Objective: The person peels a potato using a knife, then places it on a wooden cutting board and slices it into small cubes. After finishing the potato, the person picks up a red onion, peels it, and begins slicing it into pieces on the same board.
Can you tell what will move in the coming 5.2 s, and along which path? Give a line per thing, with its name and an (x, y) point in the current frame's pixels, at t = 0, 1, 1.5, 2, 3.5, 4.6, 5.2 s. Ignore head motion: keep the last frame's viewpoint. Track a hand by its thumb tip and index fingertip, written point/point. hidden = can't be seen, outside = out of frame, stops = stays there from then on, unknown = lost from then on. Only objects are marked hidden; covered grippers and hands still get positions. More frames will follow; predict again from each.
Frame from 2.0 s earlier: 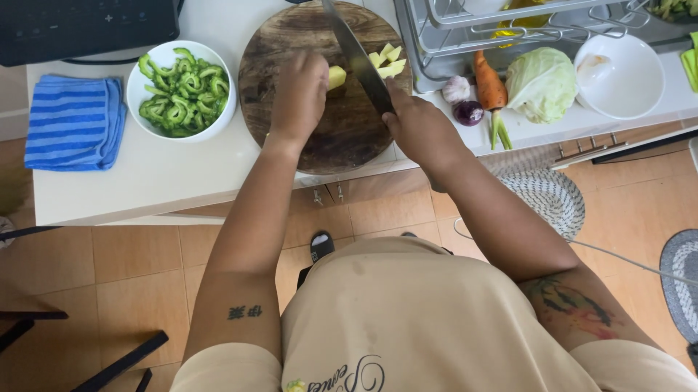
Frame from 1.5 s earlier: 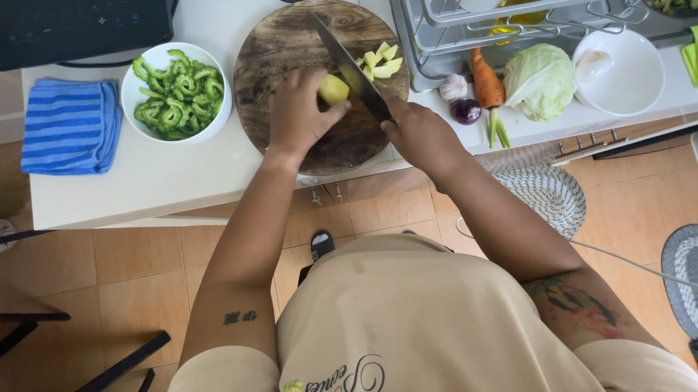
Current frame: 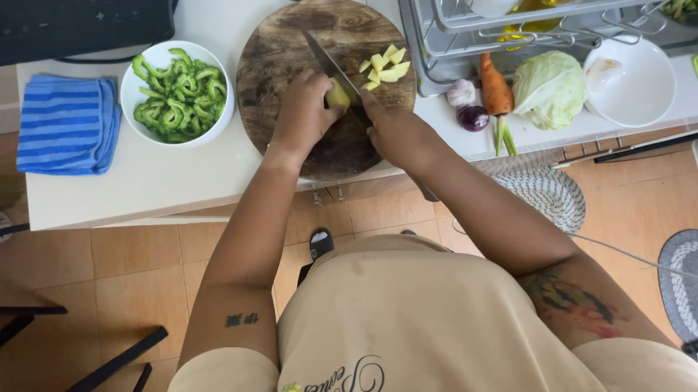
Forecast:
large kitchen knife: (361, 109) (354, 104) (352, 102) (353, 107) (356, 111) (360, 105) (382, 98)
left hand: (341, 112)/(332, 90) (343, 109)/(332, 101) (339, 109)/(331, 105) (340, 110)/(330, 103) (341, 112)/(333, 108) (345, 95)/(356, 64) (320, 77)/(331, 82)
right hand: (372, 129)/(369, 83) (373, 130)/(366, 84) (371, 133)/(364, 85) (375, 135)/(363, 90) (374, 139)/(367, 94) (383, 143)/(369, 101) (393, 125)/(388, 78)

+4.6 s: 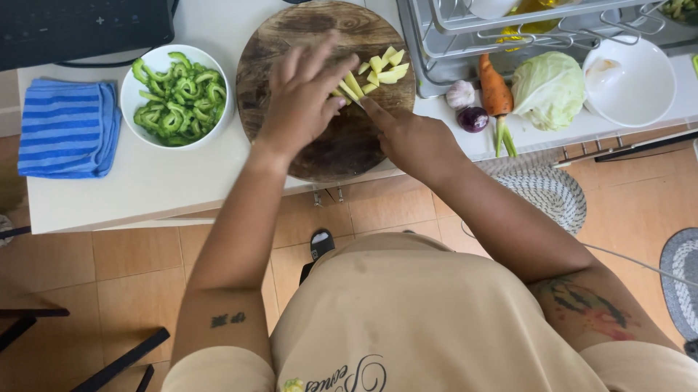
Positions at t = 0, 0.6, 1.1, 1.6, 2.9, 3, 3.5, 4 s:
large kitchen knife: (360, 106) (381, 98) (367, 95) (372, 92) (396, 102) (393, 103) (385, 107) (391, 104)
left hand: (344, 95)/(355, 64) (320, 78)/(331, 83) (334, 74)/(359, 41) (349, 72)/(354, 77) (333, 117)/(340, 79) (332, 115)/(335, 71) (335, 116)/(335, 95) (348, 107)/(358, 81)
right hand: (383, 143)/(368, 101) (393, 125)/(387, 78) (389, 129)/(373, 91) (395, 124)/(377, 89) (398, 127)/(399, 83) (394, 129)/(397, 82) (385, 130)/(390, 87) (390, 126)/(393, 84)

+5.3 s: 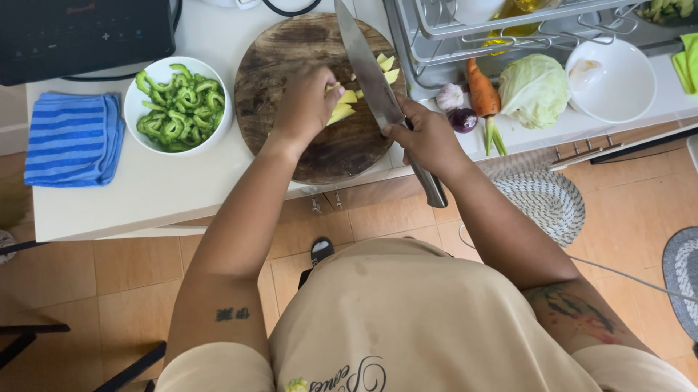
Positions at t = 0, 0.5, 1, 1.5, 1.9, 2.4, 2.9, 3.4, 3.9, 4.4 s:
large kitchen knife: (385, 110) (380, 110) (382, 110) (383, 113) (385, 111) (388, 112) (389, 107) (376, 113) (370, 121) (377, 124)
left hand: (343, 90)/(332, 89) (336, 118)/(334, 119) (346, 128)/(347, 114) (357, 120)/(343, 85) (322, 92)/(326, 83) (327, 88)/(317, 80) (351, 96)/(342, 91) (350, 117)/(341, 90) (344, 113)/(342, 107) (348, 117)/(343, 113)
right hand: (385, 130)/(388, 92) (383, 130)/(383, 95) (384, 130)/(387, 96) (383, 133)/(385, 98) (386, 132)/(390, 99) (388, 131)/(392, 95) (390, 128)/(394, 94) (383, 138)/(386, 102) (382, 147)/(388, 132) (385, 149)/(391, 138)

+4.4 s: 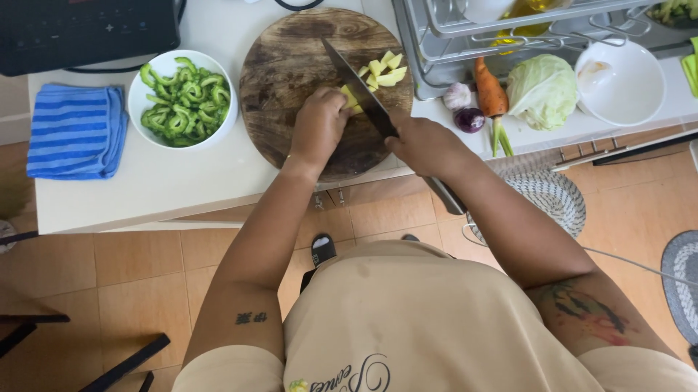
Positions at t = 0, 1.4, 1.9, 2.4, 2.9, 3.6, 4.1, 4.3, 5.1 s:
large kitchen knife: (381, 120) (361, 99) (408, 87) (409, 103) (411, 108) (509, 125) (432, 121) (375, 131) (333, 121)
peeled yellow potato: (351, 98) (350, 85) (364, 75) (374, 71) (377, 74) (355, 74) stops
red onion: (469, 119) (469, 119) (469, 119) (469, 119) (469, 119) (453, 119) (365, 101) (312, 114) (305, 112)
left hand: (351, 112)/(345, 108) (333, 103)/(335, 98) (336, 84)/(351, 48) (373, 79)/(367, 58) (362, 92)/(358, 50) (445, 142)/(461, 103) (375, 110)/(359, 80) (322, 122)/(309, 100) (317, 118)/(305, 107)
right hand: (388, 145)/(394, 134) (385, 121)/(383, 112) (401, 111)/(415, 102) (403, 124)/(418, 115) (407, 130)/(423, 120) (499, 159)/(504, 155) (432, 151)/(444, 147) (388, 167)/(390, 134) (354, 156)/(362, 137)

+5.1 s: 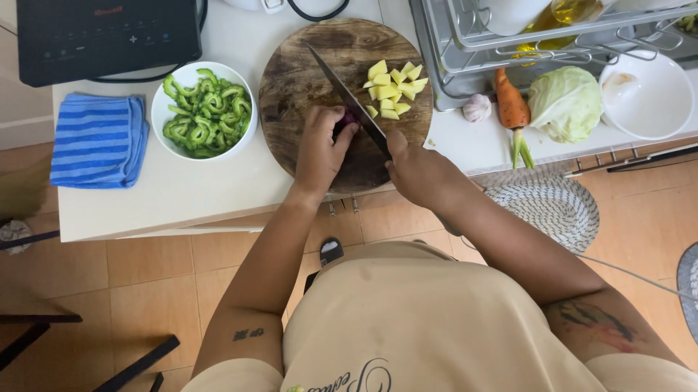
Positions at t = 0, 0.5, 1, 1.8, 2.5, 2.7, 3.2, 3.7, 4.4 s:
large kitchen knife: (371, 128) (353, 112) (391, 111) (517, 120) (428, 119) (396, 140) (401, 140) (400, 143) (402, 134)
red onion: (346, 120) (345, 120) (371, 114) (371, 114) (369, 104) (388, 113) (400, 119) (396, 117) (401, 114)
red onion half: hidden hidden (335, 116) (492, 128) (485, 128) stops
left hand: (355, 126)/(344, 114) (352, 125)/(343, 116) (341, 126)/(327, 110) (467, 144)/(478, 118) (377, 105)/(366, 87) (367, 112)/(374, 110) (380, 114)/(392, 114) (380, 109)/(391, 106) (385, 110)/(394, 106)
right hand: (391, 164)/(399, 145) (365, 137)/(372, 128) (393, 144)/(407, 129) (502, 155)/(518, 145) (416, 157)/(421, 110) (395, 169)/(422, 93) (397, 171)/(413, 111) (398, 174)/(411, 115) (402, 166)/(415, 112)

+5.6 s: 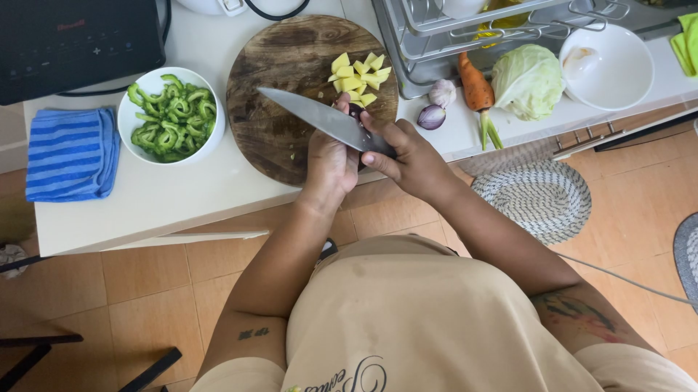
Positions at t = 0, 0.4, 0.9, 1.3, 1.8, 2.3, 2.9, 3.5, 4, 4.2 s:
large kitchen knife: (356, 134) (376, 117) (386, 113) (367, 127) (359, 133) (358, 133) (367, 106) (413, 84) (397, 93) (393, 98)
red onion: (354, 112) (355, 117) (358, 122) (352, 119) (355, 116) (354, 115) (348, 122) (362, 114) (369, 115) (372, 105)
left hand: (338, 106)/(349, 97) (342, 104)/(357, 101) (345, 107)/(359, 96) (335, 104)/(344, 109) (339, 105)/(347, 106) (339, 105)/(349, 106) (332, 105)/(352, 102) (346, 103)/(359, 94) (361, 106)/(376, 104) (362, 102)/(367, 92)
right hand: (364, 162)/(366, 117) (399, 129)/(381, 143) (412, 116)/(386, 137) (381, 140)/(368, 110) (372, 153)/(366, 113) (372, 153)/(364, 129) (371, 140)/(365, 118) (419, 101)/(428, 95) (406, 110)/(424, 112) (400, 113)/(424, 101)

